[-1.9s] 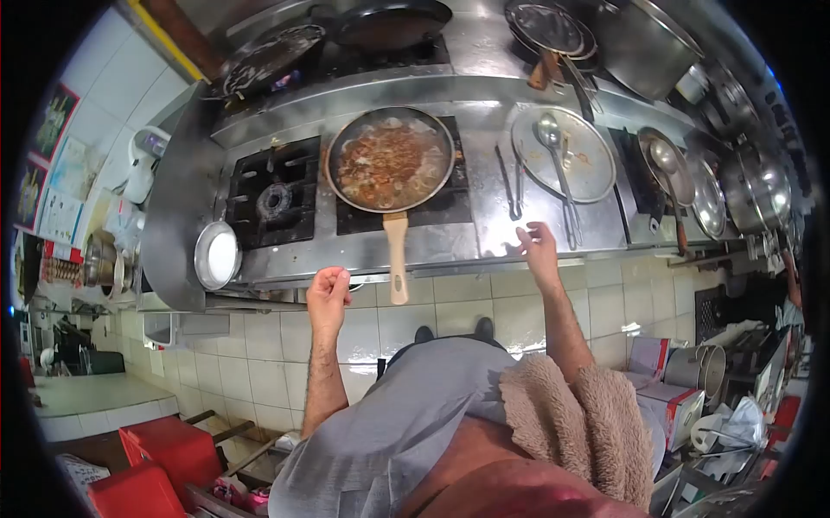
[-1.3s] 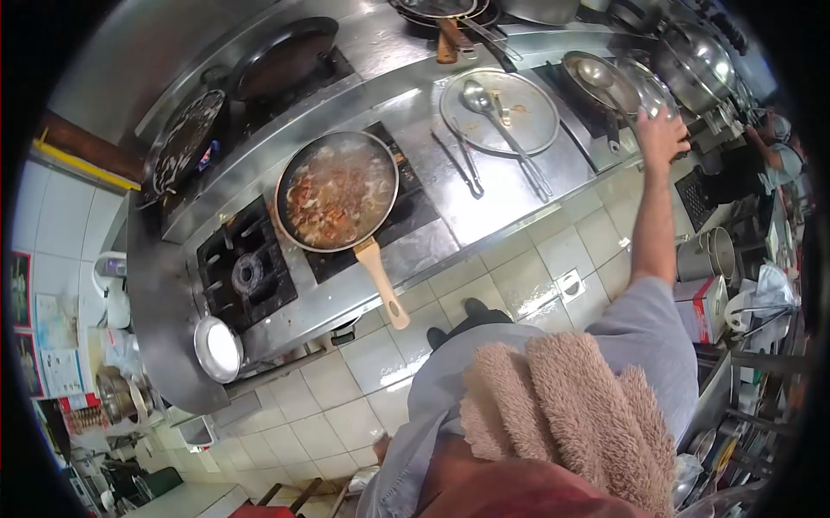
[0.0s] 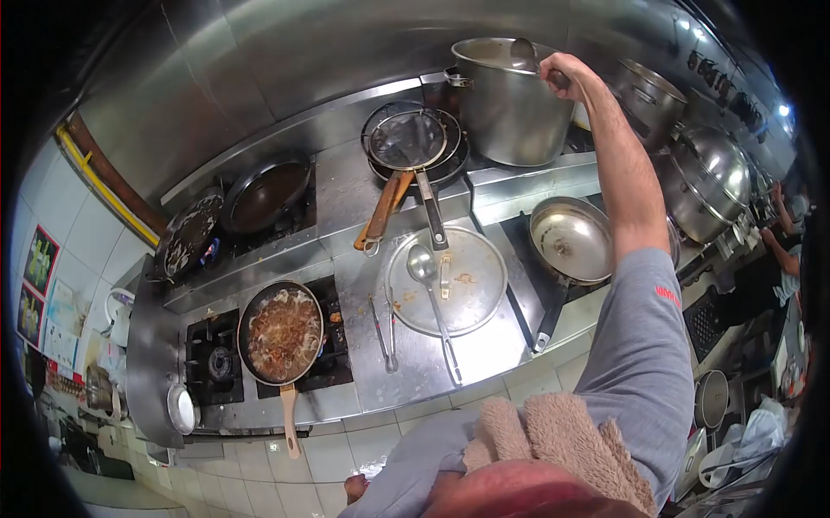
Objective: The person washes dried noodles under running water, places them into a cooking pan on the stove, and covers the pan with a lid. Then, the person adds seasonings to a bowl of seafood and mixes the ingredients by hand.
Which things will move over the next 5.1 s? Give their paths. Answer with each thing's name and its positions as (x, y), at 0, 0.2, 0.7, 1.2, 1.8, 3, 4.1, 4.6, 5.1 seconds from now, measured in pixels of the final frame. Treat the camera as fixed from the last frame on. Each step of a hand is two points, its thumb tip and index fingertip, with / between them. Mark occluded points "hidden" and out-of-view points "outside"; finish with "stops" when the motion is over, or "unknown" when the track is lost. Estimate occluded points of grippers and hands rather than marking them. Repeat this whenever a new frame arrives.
ladle with wooden handle: (539, 65) (537, 61) (541, 39) (412, 181) (248, 435) (372, 411) stops
left hand: (370, 482)/(365, 481) (376, 487)/(371, 487) (358, 474)/(359, 474) (329, 474)/(330, 474) (303, 484)/(303, 481) outside outside outside outside
right hand: (541, 71)/(548, 71) (536, 52)/(543, 54) (560, 13)/(568, 21) (343, 49)/(332, 76) (267, 482)/(269, 468) outside outside outside outside

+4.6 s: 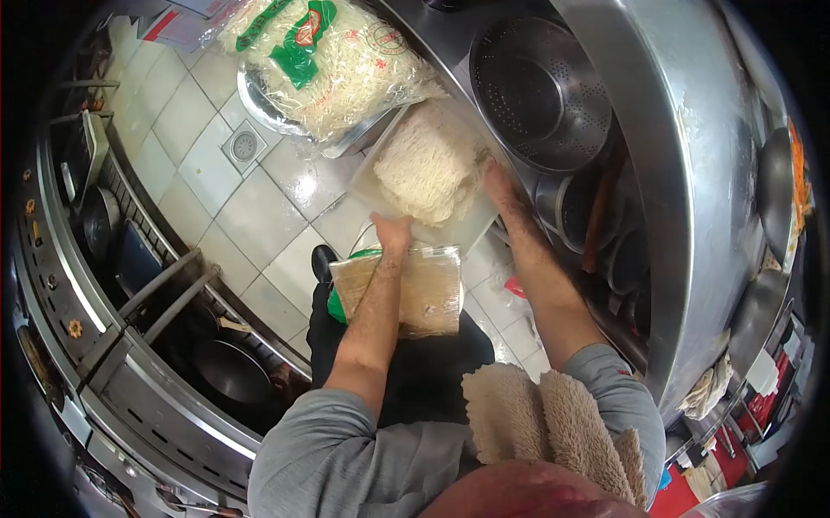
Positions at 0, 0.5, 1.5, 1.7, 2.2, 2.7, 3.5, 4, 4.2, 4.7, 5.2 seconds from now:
dried noodle block: (425, 162) (425, 164) (372, 241) (339, 273) (335, 269) (333, 276) (333, 244) (353, 317) (335, 360) (307, 404) (304, 367)
dried noodle block: hidden hidden (440, 173) (420, 169) (424, 167) (430, 169) (427, 238) hidden hidden hidden hidden
left hand: (409, 217)/(382, 210) (401, 171)/(371, 172) (354, 260)/(357, 231) (322, 300)/(324, 270) (325, 295)/(323, 268) (328, 301)/(325, 275) (336, 279)/(336, 259) (314, 346)/(331, 314) (339, 400)/(327, 355) (308, 436)/(296, 394) (310, 409)/(295, 373)
right hand: (479, 165)/(491, 166) (446, 166)/(467, 159) (467, 187)/(469, 184) (433, 159)/(450, 163) (438, 178)/(463, 168) (436, 193)/(463, 188) (446, 262)/(441, 226) (395, 342)/(394, 290) (400, 357)/(380, 345) (337, 403)/(329, 408) (451, 238)/(448, 234)

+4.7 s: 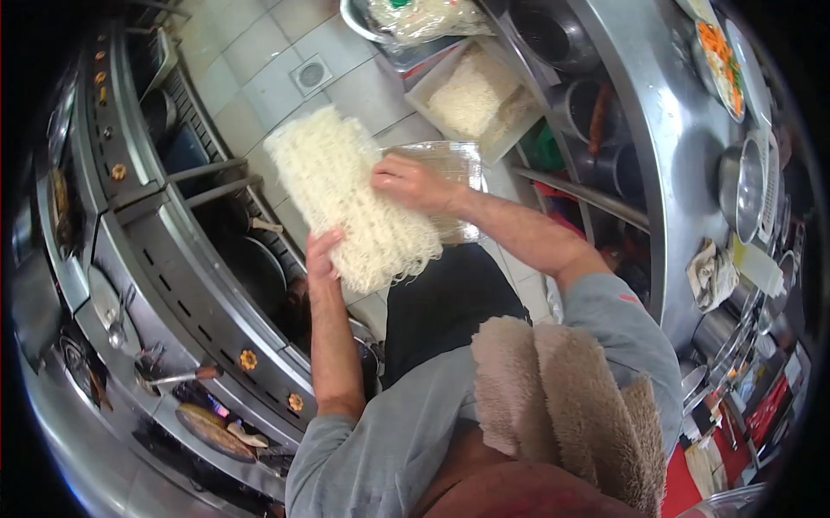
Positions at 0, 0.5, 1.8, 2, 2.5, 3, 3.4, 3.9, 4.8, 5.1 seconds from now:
dried noodle block: (350, 201) (349, 195) (371, 219) (374, 215) (378, 207) stops
left hand: (340, 234)/(339, 203) (344, 229)/(337, 205) (371, 243)/(358, 230) (374, 238)/(362, 224) (377, 232)/(367, 219) (378, 231)/(370, 218) stops
right hand: (383, 188)/(377, 184) (488, 110)/(486, 113) (510, 98)/(511, 98) (501, 100)/(505, 100) (494, 89)/(492, 91) (494, 97)/(485, 88) (503, 102)/(504, 104) (489, 103)/(508, 102) (480, 111)/(501, 112) (479, 108)/(489, 110)

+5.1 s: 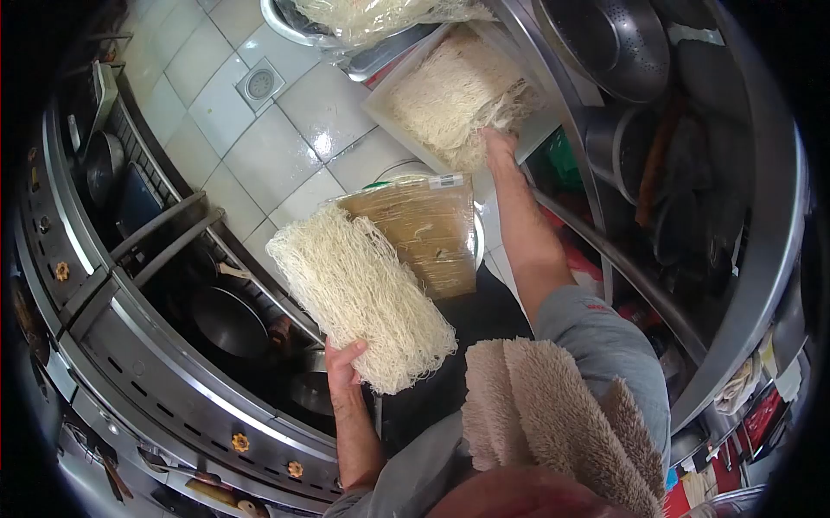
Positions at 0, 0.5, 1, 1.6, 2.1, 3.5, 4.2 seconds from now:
dried noodle block: (361, 297) (363, 296) (357, 303) outside outside outside outside
left hand: (364, 345)/(351, 308) (362, 346)/(348, 308) (363, 353)/(347, 313) outside outside outside outside
right hand: (477, 125)/(488, 125) (488, 119)/(499, 118) (455, 119)/(476, 93) (495, 129)/(471, 77) outside outside outside

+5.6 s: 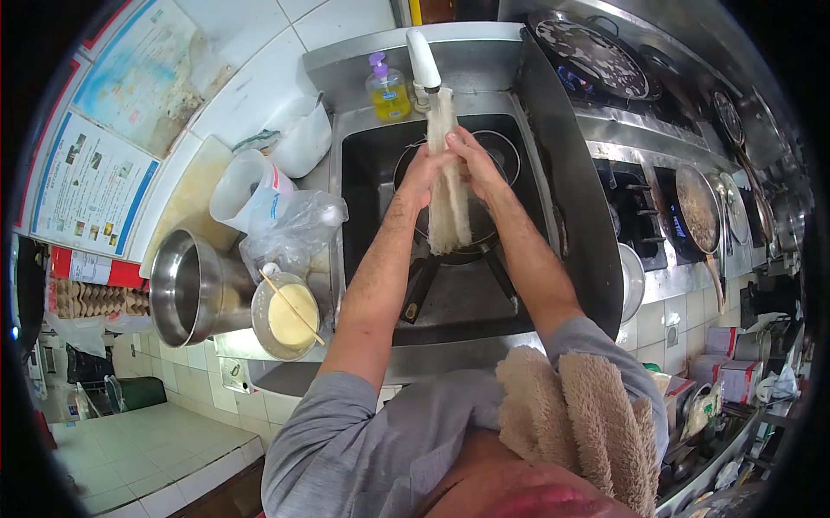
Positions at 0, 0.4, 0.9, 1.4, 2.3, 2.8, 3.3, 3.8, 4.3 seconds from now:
dried noodle block: (446, 172) (449, 173) (423, 174) (458, 153) (454, 145) (455, 182) (469, 157) (419, 119) (378, 146)
left hand: (452, 152)/(448, 140) (444, 147)/(446, 146) (384, 155)/(401, 153) (435, 117)/(440, 120) (443, 115)/(458, 117) (447, 187)/(450, 172) (467, 166)/(466, 153) (430, 128)/(415, 114) (392, 154)/(369, 140)
right hand: (449, 135)/(455, 133) (457, 137)/(450, 128) (456, 136)/(442, 126) (485, 127)/(473, 116) (450, 114)/(445, 109) (477, 143)/(489, 114) (473, 130)/(470, 116) (485, 129)/(496, 119) (454, 151)/(450, 148)

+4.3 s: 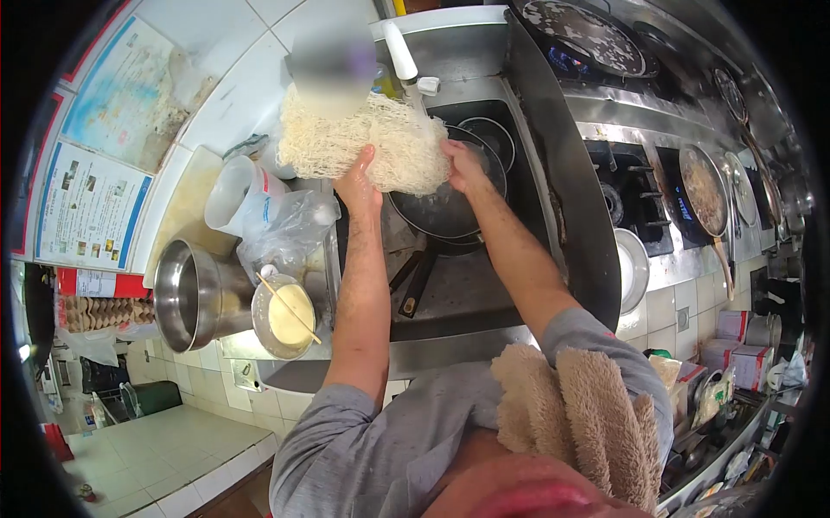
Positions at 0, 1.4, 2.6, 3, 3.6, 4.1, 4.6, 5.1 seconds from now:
dried noodle block: (363, 142) (339, 210) (721, 162) (720, 192) (734, 169) (726, 195) (721, 188) (718, 189)
left hand: (374, 150)/(352, 137) (357, 227)/(319, 213) (726, 159)/(716, 134) (730, 215)/(729, 192) (738, 227)/(739, 200) (726, 203)/(722, 186) (721, 193)/(713, 182) (716, 197)/(707, 186)
right hand: (442, 142)/(439, 138) (428, 78)/(427, 89) (751, 263)/(747, 253) (744, 230)/(744, 225) (735, 192)/(732, 180) (732, 213)/(727, 202) (728, 203)/(723, 193) (726, 203)/(722, 194)

